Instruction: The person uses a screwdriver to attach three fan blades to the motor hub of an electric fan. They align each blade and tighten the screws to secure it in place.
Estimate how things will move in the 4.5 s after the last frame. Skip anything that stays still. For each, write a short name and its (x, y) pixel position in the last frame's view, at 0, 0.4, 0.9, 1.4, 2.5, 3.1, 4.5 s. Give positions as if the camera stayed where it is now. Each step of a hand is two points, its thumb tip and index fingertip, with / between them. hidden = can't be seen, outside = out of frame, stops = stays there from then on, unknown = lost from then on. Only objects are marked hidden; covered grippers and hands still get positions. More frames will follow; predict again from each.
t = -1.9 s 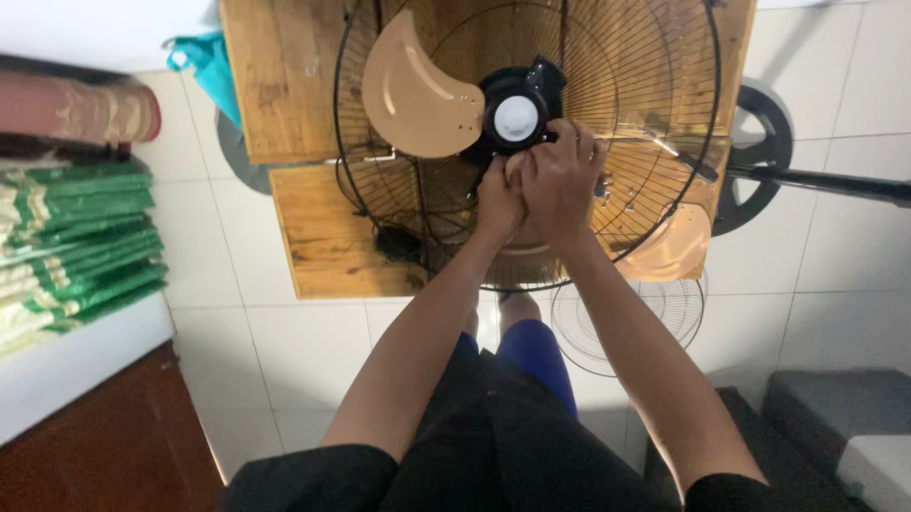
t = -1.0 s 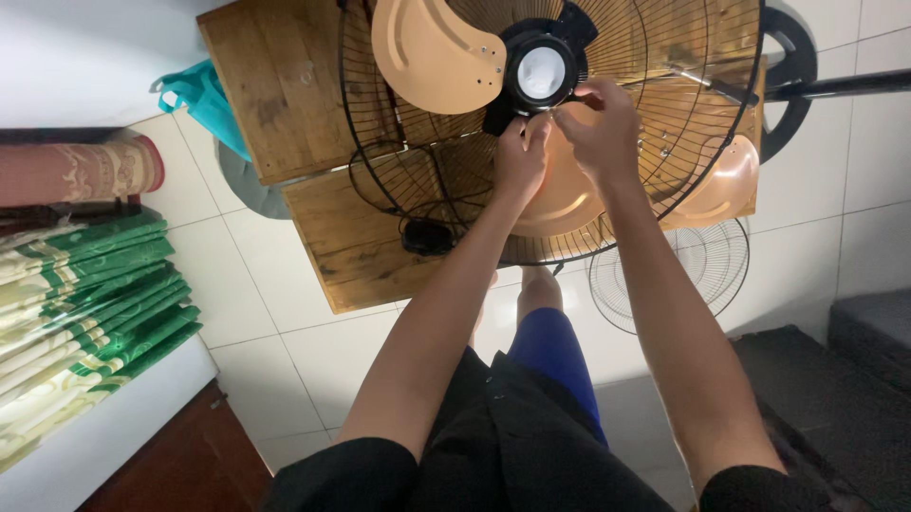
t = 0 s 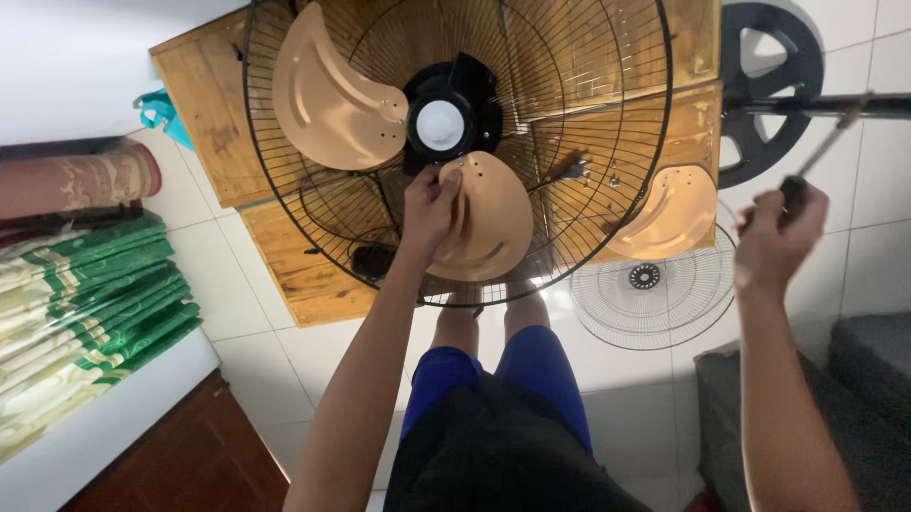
black-handled screwdriver: (811, 165) (526, 242) (472, 191) (481, 144) (469, 135) (467, 201) (417, 195)
copper-coloured fan blade: (485, 218) (486, 222) (487, 214) (462, 213) (457, 206) (475, 211) (473, 210)
right hand: (769, 194)/(782, 188) (541, 259)/(547, 233) (498, 206)/(514, 189) (475, 170)/(490, 169) (472, 165)/(486, 162) (496, 230)/(495, 200) (451, 216)/(450, 191)

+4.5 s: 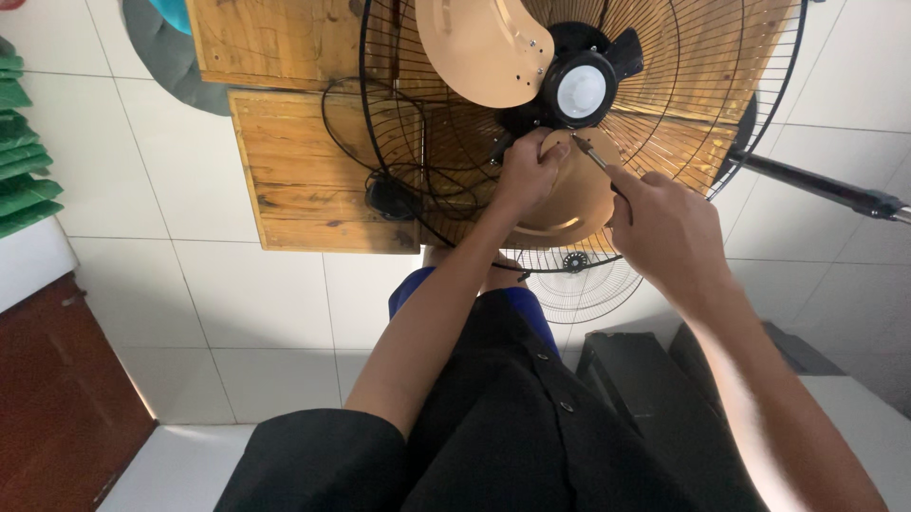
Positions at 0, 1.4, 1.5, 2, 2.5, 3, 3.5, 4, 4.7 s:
black-handled screwdriver: (605, 169) (595, 168) (599, 162) (622, 127) (621, 95) (632, 94) (621, 84) (616, 78) (605, 73)
copper-coloured fan blade: (480, 50) (480, 50) (480, 50) (486, 171) (617, 201) (596, 188) stops
copper-coloured fan blade: (576, 189) (568, 206) (575, 210) (684, 109) (619, 3) outside stops
black fan hub with white cap: (581, 90) (581, 90) (581, 90) (574, 92) (561, 106) (552, 106) stops
left hand: (563, 144)/(562, 140) (566, 152)/(541, 120) (569, 166)/(553, 136) (593, 181)/(590, 173) (572, 116)/(559, 38) (562, 118)/(550, 53) (560, 122)/(546, 54) (564, 120)/(538, 27) (564, 114)/(539, 18)
right hand: (618, 198)/(611, 171) (589, 183)/(563, 175) (593, 188)/(594, 196) (618, 151)/(626, 151) (626, 99)/(623, 105) (612, 105)/(652, 37) (633, 83)/(646, 111) (650, 114)/(657, 85) (648, 106)/(661, 86)

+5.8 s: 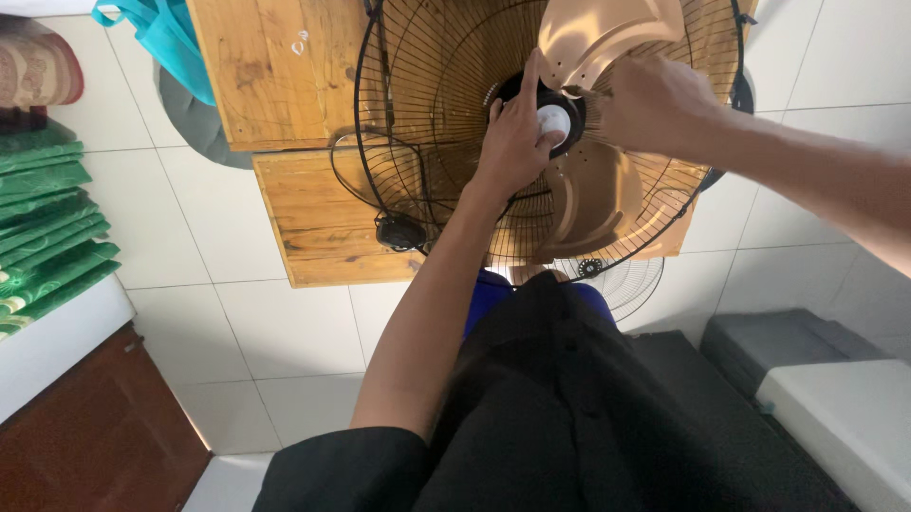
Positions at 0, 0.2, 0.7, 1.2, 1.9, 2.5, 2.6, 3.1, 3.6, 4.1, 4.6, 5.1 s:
black-handled screwdriver: (598, 97) (620, 96) (591, 96) (597, 97) (698, 175) (599, 244) (597, 240) (559, 214) (557, 211) (554, 208) (559, 195) (555, 176)
copper-coloured fan blade: (595, 196) (595, 196) (595, 196) (595, 196) (595, 196) (561, 201) (566, 201) (571, 192) (574, 189) (569, 188) (570, 189) (564, 195)
black fan hub with white cap: (552, 124) (553, 124) (552, 125) (551, 128) (547, 139) (527, 123) stops
left hand: (558, 136)/(530, 57) (558, 137)/(529, 53) (557, 137)/(534, 54) (554, 141)/(540, 57) (549, 145)/(528, 86) (537, 173)/(521, 154) (542, 172)/(536, 150) (550, 168)/(540, 145) stops
right hand: (608, 109)/(635, 124) (607, 90)/(619, 114) (637, 120)/(648, 122) (619, 95)/(636, 100) (695, 188)/(689, 192) (602, 265)/(611, 254) (598, 262)/(604, 245) (562, 230)/(569, 221) (557, 226)/(569, 229) (556, 224)/(566, 227) (556, 195)/(559, 201) (537, 183)/(567, 184)

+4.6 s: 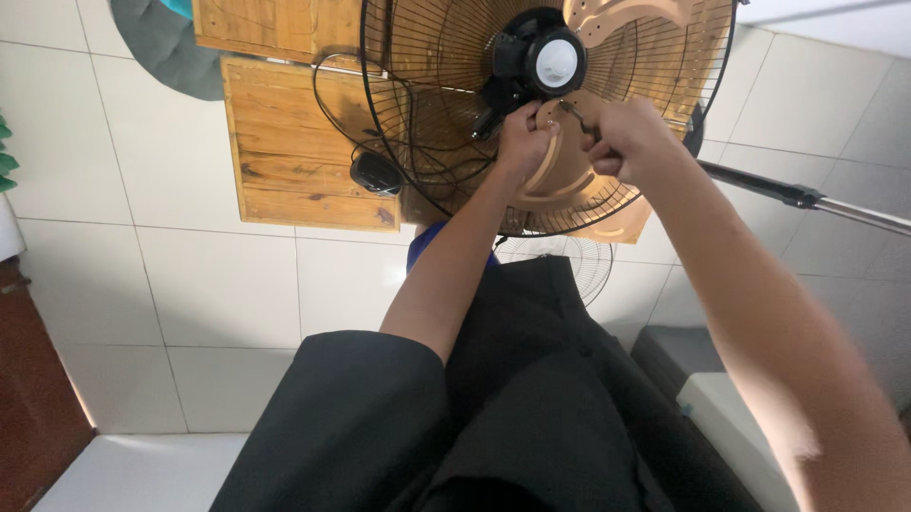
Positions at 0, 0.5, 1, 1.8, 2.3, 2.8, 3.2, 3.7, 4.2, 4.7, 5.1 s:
black-handled screwdriver: (588, 131) (575, 121) (571, 107) (594, 116) (591, 117) (587, 120) (593, 122) (654, 112) (626, 113) (622, 102) (623, 105)
left hand: (558, 126)/(555, 107) (553, 126)/(553, 108) (555, 125)/(551, 107) (560, 125)/(552, 105) (557, 127)/(553, 108) (558, 128)/(555, 110) (556, 127)/(553, 111) (559, 128)/(557, 123) (548, 112)/(549, 113) stops
right hand: (585, 131)/(586, 138) (558, 125)/(583, 132) (569, 128)/(594, 135) (591, 108)/(604, 126) (594, 107)/(618, 136) (600, 143)/(610, 141) (604, 131)/(623, 142) (632, 133)/(642, 126) (608, 122)/(614, 136) (604, 116)/(608, 122) (611, 115)/(611, 131)

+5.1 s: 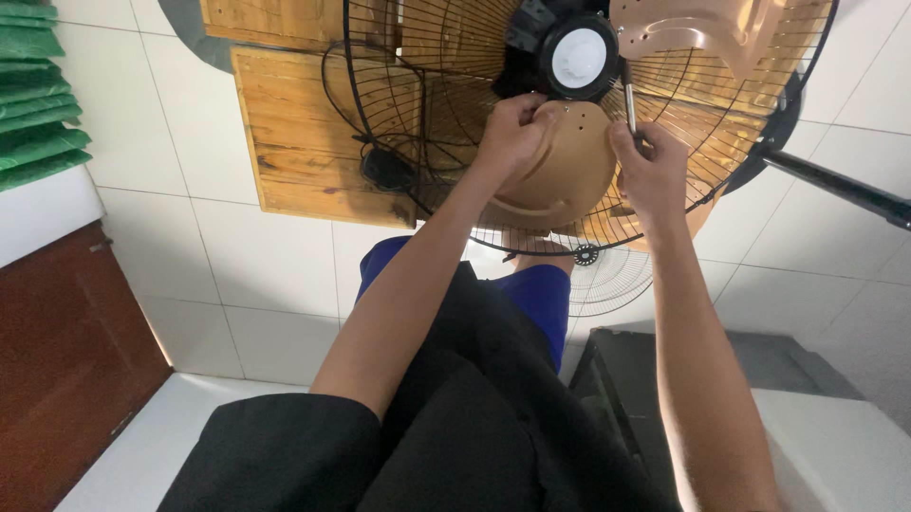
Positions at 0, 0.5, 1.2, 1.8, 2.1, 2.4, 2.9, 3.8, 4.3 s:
black-handled screwdriver: (631, 117) (634, 128) (605, 127) (784, 257) (751, 241) (754, 238) (694, 234) (558, 184) (548, 165)
copper-coloured fan blade: (561, 164) (555, 161) (526, 162) (509, 140) (509, 140) (509, 140) (509, 140) (537, 170) (549, 160)
left hand: (552, 109)/(552, 105) (565, 107)/(560, 104) (554, 105)/(544, 103) (660, 226)/(648, 229) (653, 159)/(641, 160) (647, 174)/(636, 176) (563, 215)/(560, 199) (526, 156)/(529, 110) (532, 153)/(534, 109)
right hand: (614, 129)/(616, 146) (606, 145)/(612, 150) (580, 145)/(589, 146) (756, 256)/(757, 257) (730, 244)/(729, 242) (733, 243)/(732, 241) (683, 263)/(695, 230) (558, 210)/(564, 183) (546, 192)/(555, 183)

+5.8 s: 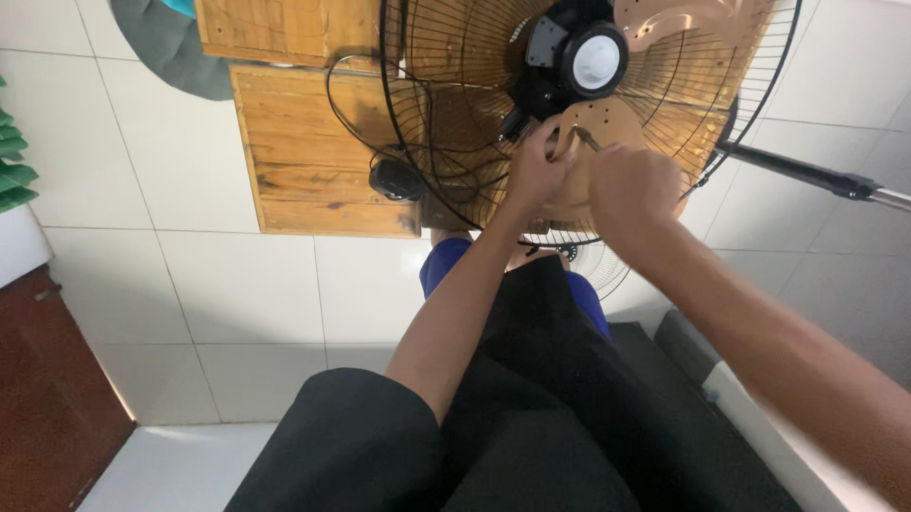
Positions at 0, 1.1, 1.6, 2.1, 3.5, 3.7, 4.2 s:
black-handled screwdriver: (595, 146) (608, 144) (664, 135) (658, 129) (647, 187) (633, 184) (623, 173)
copper-coloured fan blade: (595, 159) (594, 159) (605, 164) (598, 167) (619, 155) (618, 155) (623, 148)
left hand: (574, 154)/(567, 114) (576, 129)/(567, 108) (592, 129)/(580, 114) (577, 126)/(563, 112) (587, 133)/(583, 115) stops
right hand: (610, 176)/(617, 172) (641, 193)/(637, 163) (640, 160)/(643, 151) (632, 161)/(634, 159) (648, 206)/(649, 207) (633, 205)/(637, 206) (613, 168)/(603, 180)

